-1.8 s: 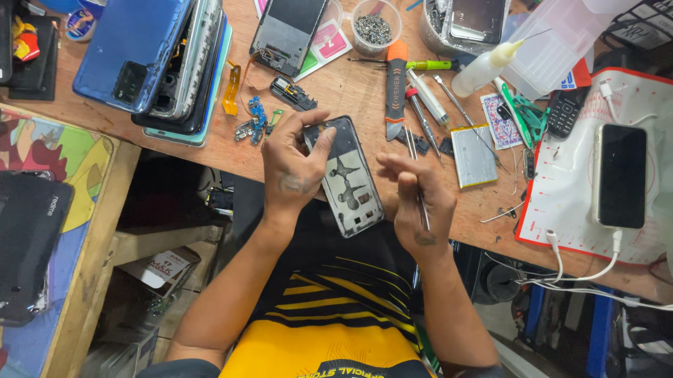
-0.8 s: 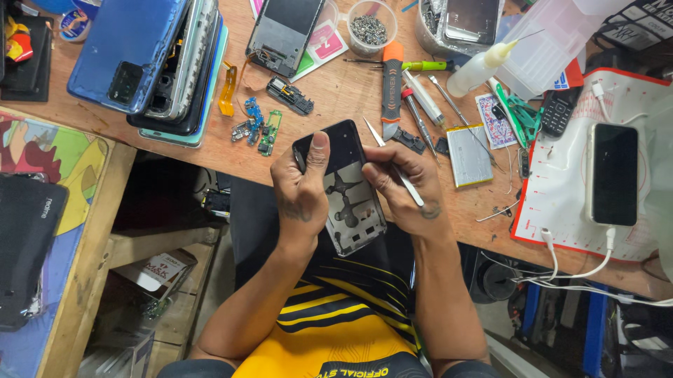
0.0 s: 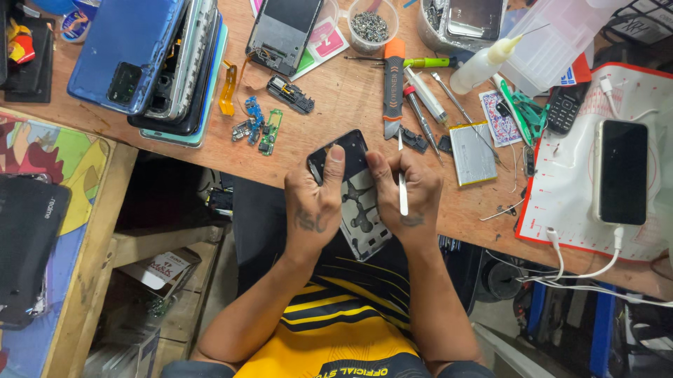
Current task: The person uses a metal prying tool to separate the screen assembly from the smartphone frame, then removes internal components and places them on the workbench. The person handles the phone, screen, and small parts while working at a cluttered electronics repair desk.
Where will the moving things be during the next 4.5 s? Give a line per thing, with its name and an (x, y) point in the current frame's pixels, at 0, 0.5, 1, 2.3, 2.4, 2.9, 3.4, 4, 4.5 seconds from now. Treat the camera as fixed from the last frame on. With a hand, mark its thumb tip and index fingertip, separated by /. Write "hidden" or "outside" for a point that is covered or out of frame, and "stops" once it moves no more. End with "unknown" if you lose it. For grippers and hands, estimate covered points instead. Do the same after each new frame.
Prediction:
smartphone frame: (351, 194) (322, 165) (353, 171) (341, 135) (338, 134) (335, 139) (333, 140) stops
metal prying tweezers: (402, 173) (395, 174) (443, 160) (401, 179) (406, 185) (395, 225) (398, 225) (394, 223) (401, 211)
left hand: (338, 148)/(343, 166) (288, 119)/(303, 152) (312, 166)/(313, 161) (348, 155)/(323, 107) (345, 159)/(323, 115) (343, 160)/(322, 102) (345, 160)/(341, 130) (346, 160)/(347, 142) (346, 162)/(346, 142)
right hand: (373, 156)/(384, 178) (366, 174)/(364, 168) (412, 145)/(415, 132) (393, 169)/(388, 147) (401, 174)/(393, 154) (389, 211)/(388, 206) (393, 212)/(390, 206) (388, 209)/(385, 204) (392, 198)/(389, 192)

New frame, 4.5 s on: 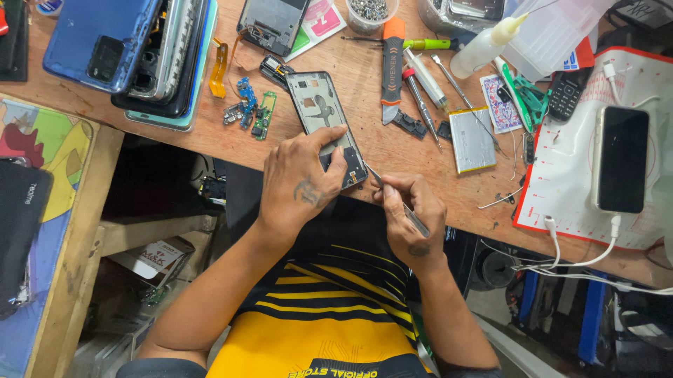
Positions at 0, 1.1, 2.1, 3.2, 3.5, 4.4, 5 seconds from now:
smartphone frame: (326, 129) (328, 133) (328, 133) (330, 137) (327, 137) (334, 148) (324, 127)
metal prying tweezers: (397, 201) (381, 182) (396, 220) (384, 188) (383, 183) (397, 182) (394, 212)
left hand: (341, 149)/(341, 128) (343, 153)/(343, 133) (336, 153)/(342, 135) (338, 167)/(346, 159) (336, 163)/(343, 155) (343, 170)/(353, 155) (332, 142)/(340, 140)
right hand: (388, 187)/(385, 181) (373, 171)/(373, 161) (390, 207)/(387, 200) (365, 178)/(375, 181) (363, 176)/(373, 179) (376, 174)/(375, 171) (387, 204)/(384, 194)

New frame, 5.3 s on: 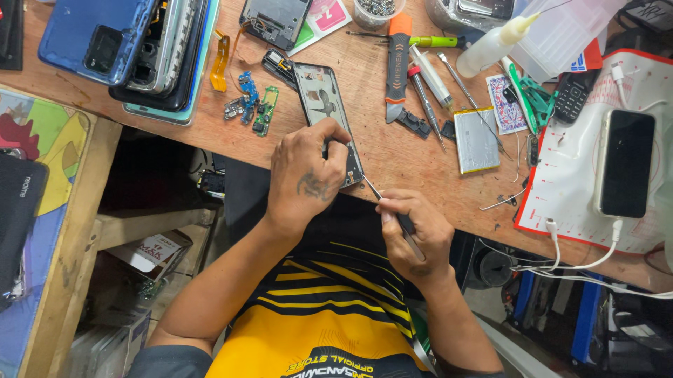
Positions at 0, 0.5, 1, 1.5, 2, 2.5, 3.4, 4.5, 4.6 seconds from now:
metal prying tweezers: (394, 218) (386, 218) (380, 208) (386, 211) (386, 207) (388, 207) (375, 166) (382, 202) (382, 204)
left hand: (336, 139)/(345, 139) (338, 138)/(346, 145) (333, 148)/(322, 104) (347, 151)/(348, 117) (349, 152)/(340, 108) (348, 153)/(338, 105) stops
right hand: (390, 210)/(385, 202) (379, 211)/(379, 203) (370, 208)/(370, 197) (379, 208)/(380, 199) (382, 206)/(382, 199) (384, 204)/(383, 197) (367, 158)/(368, 146) (374, 195)/(374, 185) (376, 201)/(375, 191)

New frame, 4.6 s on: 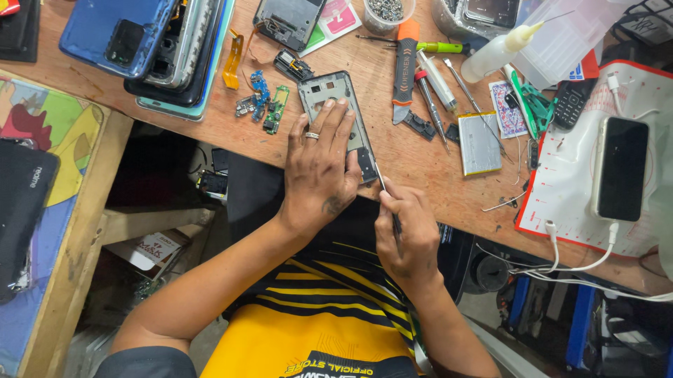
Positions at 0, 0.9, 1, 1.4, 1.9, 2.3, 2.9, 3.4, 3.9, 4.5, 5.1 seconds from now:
metal prying tweezers: (390, 206) (389, 202) (390, 204) (375, 150) (382, 179) (375, 139) (386, 190) (387, 174) (388, 173) (385, 153) (384, 164)
left hand: (351, 157)/(348, 110) (354, 155)/(349, 113) (354, 157)/(350, 113) (354, 155)/(351, 113) (352, 156)/(351, 115) (357, 159)/(352, 116) (357, 164)/(355, 125) (362, 140)/(350, 95) stops
right hand: (384, 203)/(383, 193) (383, 200)/(382, 190) (385, 202)/(383, 192) (370, 152)/(371, 137) (375, 171)/(377, 157) (364, 122)/(368, 113) (378, 182)/(380, 170) (381, 168)/(382, 156) (381, 168)/(383, 157) (381, 153)/(381, 140) (376, 164)/(379, 150)

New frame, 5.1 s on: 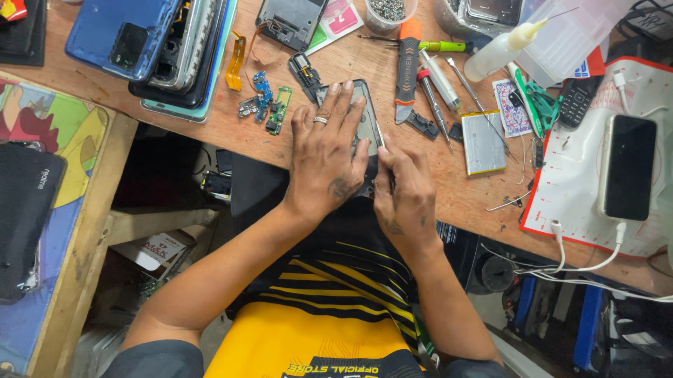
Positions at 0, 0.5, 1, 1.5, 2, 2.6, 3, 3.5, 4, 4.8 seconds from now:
metal prying tweezers: (388, 165) (382, 136) (391, 177) (383, 137) (391, 177) (390, 165) (384, 132) (398, 196) (396, 174) (415, 161)
right hand: (380, 165)/(382, 150) (373, 133)/(376, 119) (382, 180)/(385, 164) (375, 132)/(378, 121) (385, 179)/(387, 163) (382, 164)/(386, 151) (376, 130)/(378, 117) (392, 198)/(395, 181) (388, 174)/(390, 162) (385, 165)/(399, 156)

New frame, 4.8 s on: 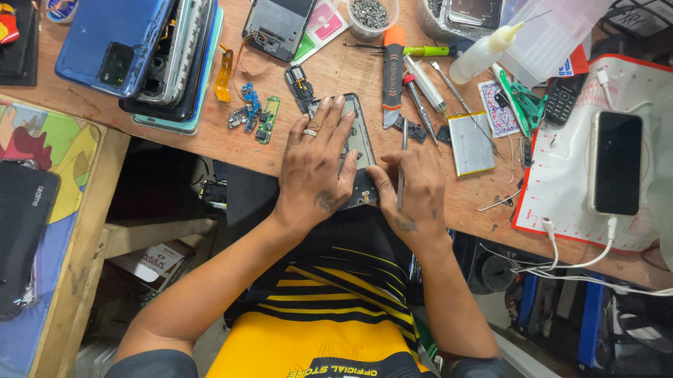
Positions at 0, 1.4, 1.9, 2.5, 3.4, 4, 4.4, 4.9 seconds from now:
smartphone frame: (345, 151) (342, 152) (347, 153) (344, 153) (357, 154) (407, 156) (456, 147) (474, 146)
metal prying tweezers: (403, 165) (374, 162) (395, 142) (384, 201) (401, 182) (466, 209) (516, 205) (524, 211)
left hand: (353, 155)/(348, 111) (332, 155)/(337, 100) (331, 157)/(338, 100) (327, 156)/(335, 97) (325, 108)/(316, 73) (319, 111)/(330, 97) (376, 141)/(365, 96) (387, 168)/(382, 127)
right hand: (374, 170)/(387, 160) (347, 172)/(362, 151) (378, 136)/(378, 127) (362, 200)/(368, 189) (362, 197)/(387, 168) (444, 191)/(450, 189) (495, 195)/(496, 193) (509, 200)/(505, 197)

